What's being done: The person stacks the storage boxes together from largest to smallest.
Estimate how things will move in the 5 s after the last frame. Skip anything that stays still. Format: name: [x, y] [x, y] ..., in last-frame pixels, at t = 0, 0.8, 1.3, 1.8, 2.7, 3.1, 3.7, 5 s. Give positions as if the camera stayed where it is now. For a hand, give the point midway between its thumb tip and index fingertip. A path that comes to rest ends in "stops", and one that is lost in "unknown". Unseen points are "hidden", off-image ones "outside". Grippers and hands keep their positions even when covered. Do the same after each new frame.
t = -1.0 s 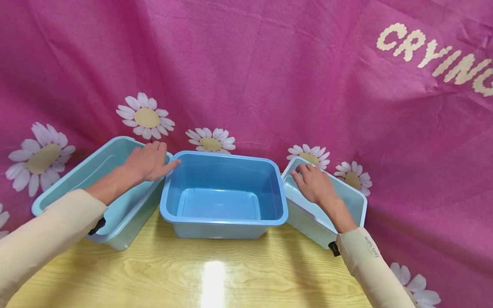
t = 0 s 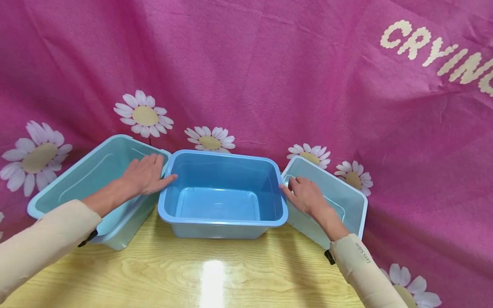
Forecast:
blue plastic storage box: [223, 194] [223, 194] [222, 193] [222, 193] [222, 196] [222, 199] [222, 206] [223, 227]
left hand: [174, 174] [176, 177] [176, 177] [176, 177] [174, 179] [173, 182] [173, 187] [170, 208]
right hand: [287, 189] [281, 192] [280, 195] [282, 195] [285, 199] [286, 202] [289, 209] [293, 232]

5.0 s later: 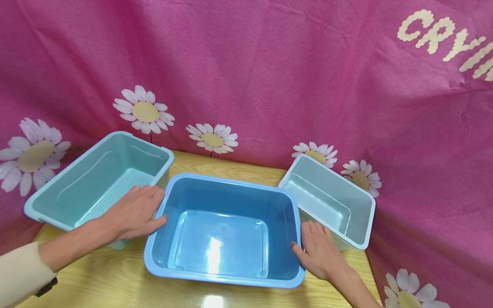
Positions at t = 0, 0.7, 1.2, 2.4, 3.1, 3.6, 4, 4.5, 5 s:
blue plastic storage box: [225, 229] [223, 237] stops
left hand: [170, 210] [170, 216] [168, 217] [170, 216] [210, 193] [232, 178] [241, 169] [252, 160] [263, 161]
right hand: [297, 236] [296, 244] [294, 242] [292, 240] [301, 238] [313, 231] [322, 225] [334, 220] [350, 219]

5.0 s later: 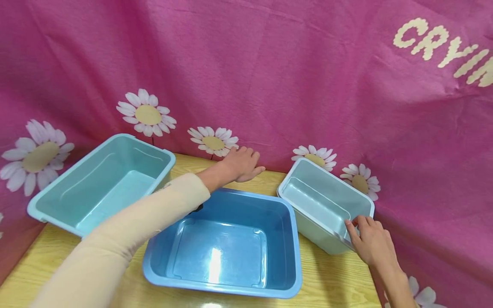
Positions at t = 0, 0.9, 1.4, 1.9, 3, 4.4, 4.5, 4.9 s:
left hand: [263, 163] [279, 165] [285, 172] [288, 171] [291, 177] [285, 184] [284, 184] [283, 180]
right hand: [349, 222] [364, 228] [365, 229] [367, 230] [366, 235] [362, 235] stops

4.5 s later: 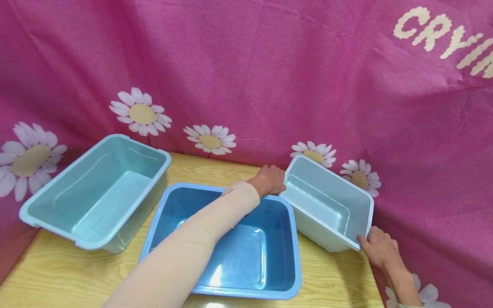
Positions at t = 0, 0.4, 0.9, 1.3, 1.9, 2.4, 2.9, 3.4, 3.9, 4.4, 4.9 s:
pale grey-blue storage box: [327, 203] [325, 201] [327, 193] [328, 189] [327, 182] [328, 177] [326, 170] [323, 161] [316, 158] [312, 155] [301, 158]
left hand: [283, 181] [281, 178] [283, 171] [283, 167] [281, 162] [281, 157] [276, 150] [270, 144] [259, 146] [248, 148] [235, 157]
right hand: [363, 232] [362, 230] [364, 225] [366, 223] [370, 218] [373, 213] [372, 207] [374, 201] [372, 196] [369, 193] [364, 195]

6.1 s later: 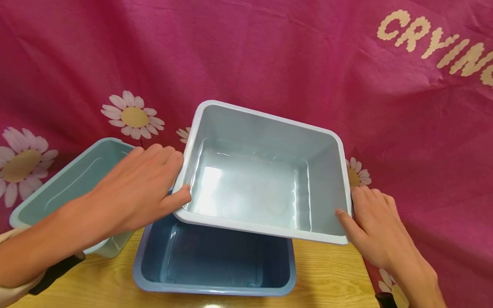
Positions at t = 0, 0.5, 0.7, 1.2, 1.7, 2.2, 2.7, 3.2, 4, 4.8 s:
pale grey-blue storage box: [264, 173] [252, 185] [248, 189] [240, 200] [231, 209] [229, 215] [227, 220] [226, 223] [224, 228] [223, 232]
left hand: [184, 185] [169, 199] [166, 204] [162, 213] [157, 223] [156, 229] [159, 231] [160, 234] [162, 237] [163, 240]
right hand: [343, 207] [334, 217] [329, 220] [319, 227] [309, 232] [307, 239] [302, 240] [299, 243] [294, 246] [292, 249]

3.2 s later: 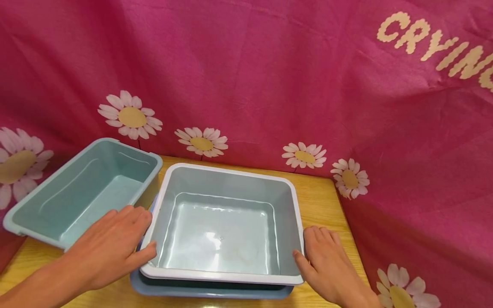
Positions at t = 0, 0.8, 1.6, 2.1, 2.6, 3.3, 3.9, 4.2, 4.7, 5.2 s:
pale grey-blue storage box: [225, 225] [223, 230] [222, 234] [221, 235] [220, 237] [218, 239] stops
left hand: [159, 237] [160, 240] [161, 242] [162, 244] [162, 245] [160, 247] stops
right hand: [299, 245] [294, 248] [291, 251] [289, 252] [289, 254] [287, 256] stops

